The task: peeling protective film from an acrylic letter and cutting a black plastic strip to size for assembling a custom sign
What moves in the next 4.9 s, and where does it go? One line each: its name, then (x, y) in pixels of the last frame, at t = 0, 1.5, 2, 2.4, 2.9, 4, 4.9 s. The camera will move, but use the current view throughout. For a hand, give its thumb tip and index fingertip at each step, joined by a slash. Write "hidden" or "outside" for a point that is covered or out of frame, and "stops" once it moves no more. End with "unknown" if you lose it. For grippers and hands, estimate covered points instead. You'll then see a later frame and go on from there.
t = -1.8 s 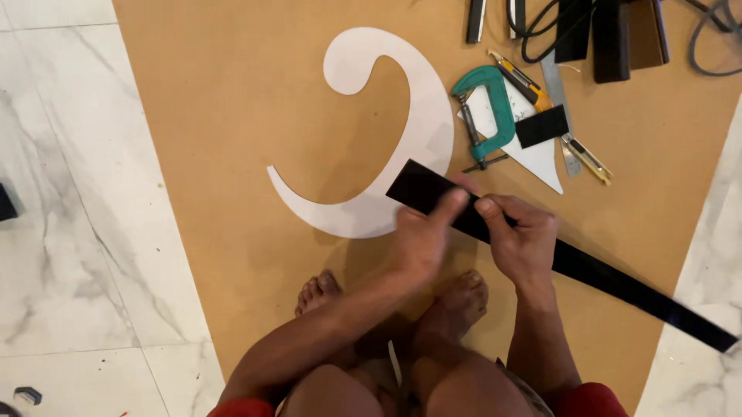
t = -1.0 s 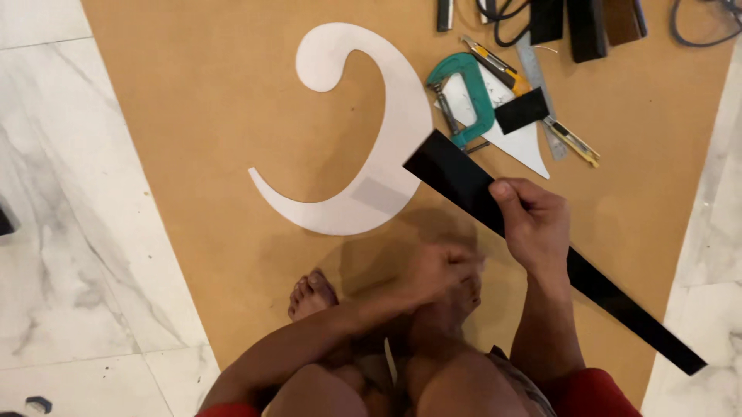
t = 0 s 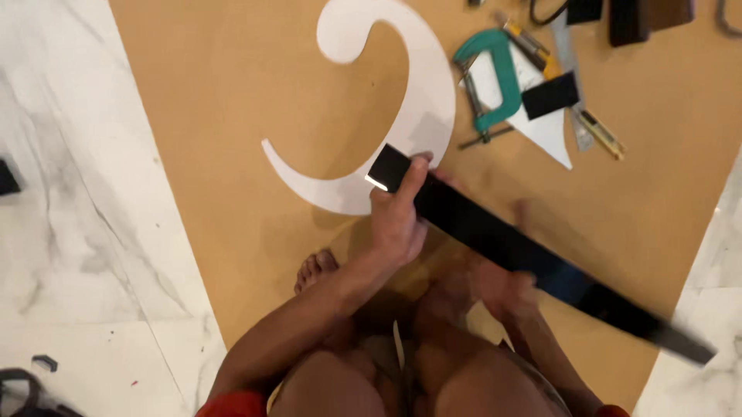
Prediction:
long black plastic strip: (533, 261) (332, 172) (303, 186) (358, 221) (458, 228) (439, 203) (368, 226)
left hand: (425, 166)/(430, 164) (324, 183)/(322, 169) (283, 200)/(298, 172) (220, 173)/(233, 143) (131, 173)/(139, 150) (243, 140)/(269, 116) (254, 150)/(289, 113)
right hand: (514, 286)/(495, 213) (451, 243)/(452, 239) (413, 223)/(408, 220) (394, 222)/(410, 216) (341, 179)/(350, 175) (361, 146)/(354, 145) (423, 351)/(405, 341)

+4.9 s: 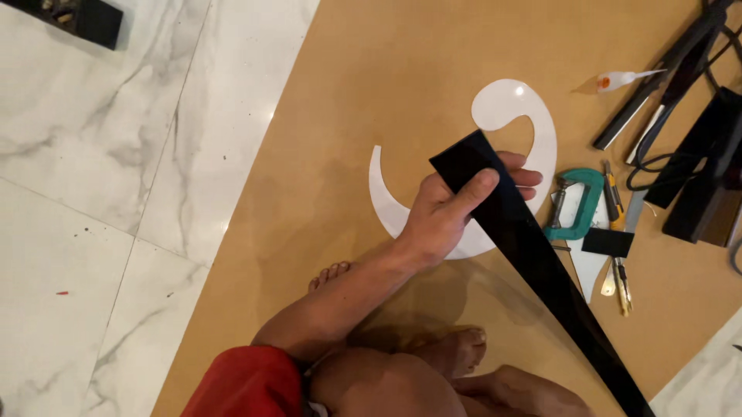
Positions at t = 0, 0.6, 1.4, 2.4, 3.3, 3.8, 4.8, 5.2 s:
long black plastic strip: (554, 287) (555, 323) (605, 370) (591, 338) (542, 293) (591, 293) (623, 276) outside
left hand: (488, 174)/(518, 160) (533, 214)/(505, 150) (538, 213)/(544, 137) (502, 231)/(496, 184) (405, 129)/(439, 117) (557, 260)/(556, 190) (672, 141)/(680, 117) outside
right hand: (481, 405)/(454, 386) (511, 273)/(519, 237) (612, 294)/(608, 256) (583, 271)/(576, 246) (529, 315)/(533, 301) (564, 302)/(590, 250) (588, 297)/(584, 288) (671, 309)/(716, 303)

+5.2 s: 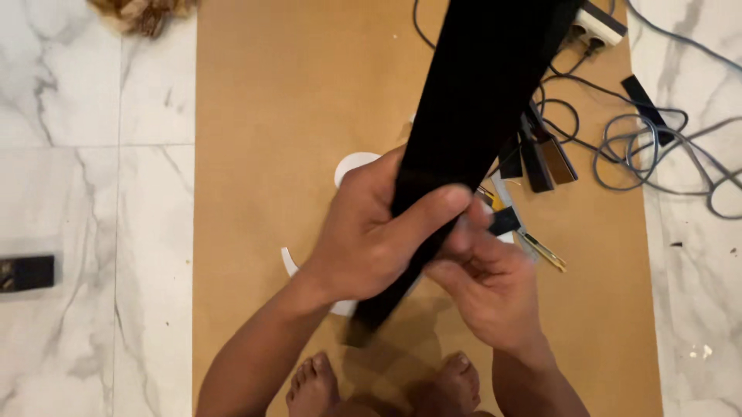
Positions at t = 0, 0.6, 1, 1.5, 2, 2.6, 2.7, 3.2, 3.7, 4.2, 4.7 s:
long black plastic strip: (435, 191) (402, 276) (310, 291) (261, 281) (270, 268) (295, 260) (298, 261) (324, 252) (328, 242) (334, 235) (327, 237)
white curved acrylic letter: (354, 169) (354, 169) (354, 169) (422, 226) (371, 191) stops
green C-clamp: (455, 210) (455, 210) (455, 210) (455, 210) (455, 210) (476, 208) (477, 214) (501, 265) stops
large yellow and black utility knife: (492, 199) (492, 199) (492, 199) (492, 199) (492, 199) (492, 199) (492, 199) (492, 199) (492, 199) (485, 194) (503, 224)
small black plastic rectangle: (503, 221) (503, 221) (503, 221) (503, 221) (503, 221) (503, 221) (503, 221) (503, 221) (536, 201) (580, 175) (580, 175)
left hand: (455, 189)/(455, 195) (341, 313)/(355, 264) (271, 319)/(292, 272) (333, 288)/(343, 259) (335, 273)/(347, 240) (355, 272)/(365, 238) (357, 270)/(366, 238) (382, 258)/(389, 228) (434, 244)/(439, 210) (446, 230)/(445, 199) (444, 229)/(442, 201)
right hand: (434, 265)/(446, 247) (391, 286)/(389, 288) (441, 278)/(440, 293) (374, 303)/(401, 274) (436, 231)/(442, 213) (457, 249)/(469, 228) (463, 251)/(466, 233) (485, 291)/(486, 279) (484, 222)/(491, 211) (484, 219)/(507, 198) (496, 230)/(507, 221)

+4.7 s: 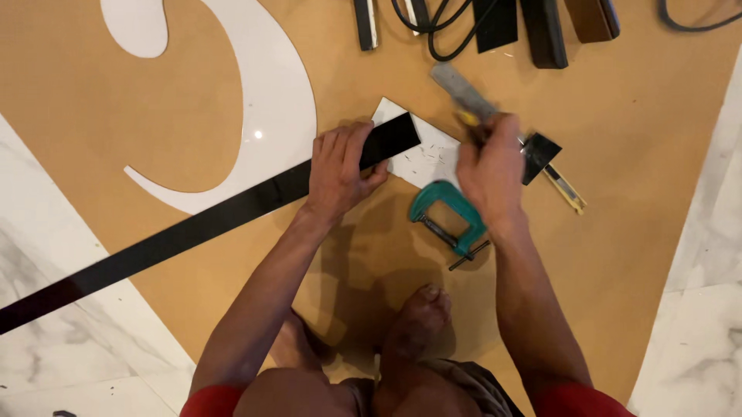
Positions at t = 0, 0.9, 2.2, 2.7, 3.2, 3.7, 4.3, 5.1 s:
long black plastic strip: (206, 226) (203, 228) (195, 237) (196, 235) (194, 236) (193, 234) (197, 228) (193, 227)
green C-clamp: (449, 221) (441, 223) (528, 225) stops
large yellow and black utility knife: (478, 127) (469, 217) (531, 144) (525, 130) (452, 210) (417, 220) (411, 215) (411, 213)
steel ruler: (475, 102) (475, 102) (498, 128) (500, 129) (415, 166) (396, 179) (395, 176) (389, 172)
left hand: (385, 157)/(372, 122) (379, 159)/(361, 125) (373, 159)/(357, 128) (377, 160)/(357, 127) (369, 163)/(356, 136) (383, 147)/(372, 121) (381, 141)/(375, 124) (379, 138)/(376, 122)
right hand: (464, 144)/(480, 126) (454, 222)/(467, 196) (522, 153)/(532, 139) (517, 154)/(533, 138) (434, 203)/(440, 184) (418, 220)/(417, 194) (412, 214)/(418, 196) (413, 210)/(418, 194)

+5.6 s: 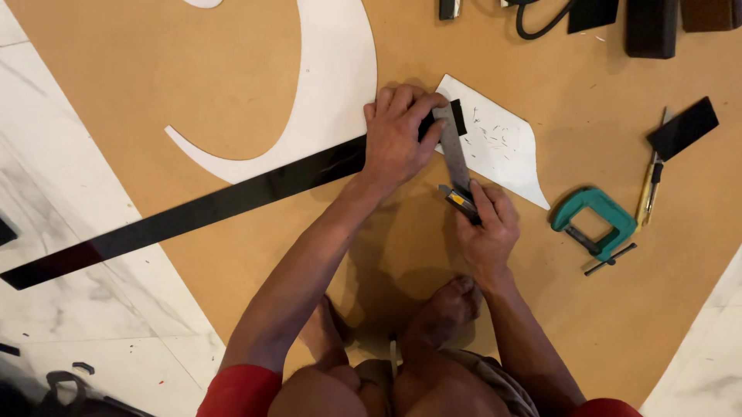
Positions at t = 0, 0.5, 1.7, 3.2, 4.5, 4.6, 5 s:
long black plastic strip: (236, 198) (237, 198) (238, 195) (236, 196) (224, 209) (221, 211) (218, 210)
large yellow and black utility knife: (461, 203) (462, 203) (462, 205) (473, 207) (491, 117) stops
steel ruler: (454, 160) (455, 159) (455, 158) (454, 160) (465, 185) (463, 185) (461, 180)
left hand: (443, 123)/(444, 104) (441, 122)/(438, 91) (443, 119)/(441, 103) (441, 122)/(438, 105) (450, 117)/(453, 106) (456, 127)/(459, 125) (437, 157)/(449, 128)
right hand: (462, 200)/(473, 183) (463, 201)/(474, 182) (462, 200)/(472, 182) (462, 197)/(480, 180) (463, 135)/(468, 136) (469, 132)/(472, 136) (456, 130)/(464, 133)

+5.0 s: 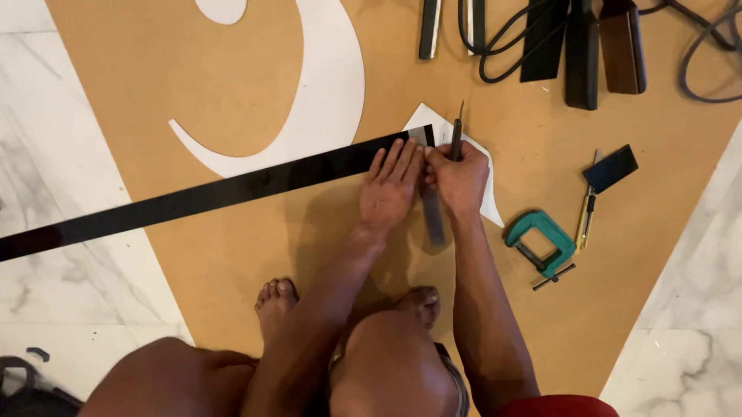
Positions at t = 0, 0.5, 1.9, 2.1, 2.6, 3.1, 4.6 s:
long black plastic strip: (211, 196) (218, 193) (222, 186) stops
large yellow and black utility knife: (457, 139) (456, 139) (437, 157) (434, 153) (433, 151) (432, 153) (438, 182)
right hand: (428, 148)/(435, 151) (427, 150)/(434, 152) (435, 169)/(441, 169) (432, 166)/(440, 169) (431, 165)/(438, 167) (428, 169)/(438, 172) (433, 197)/(447, 199)

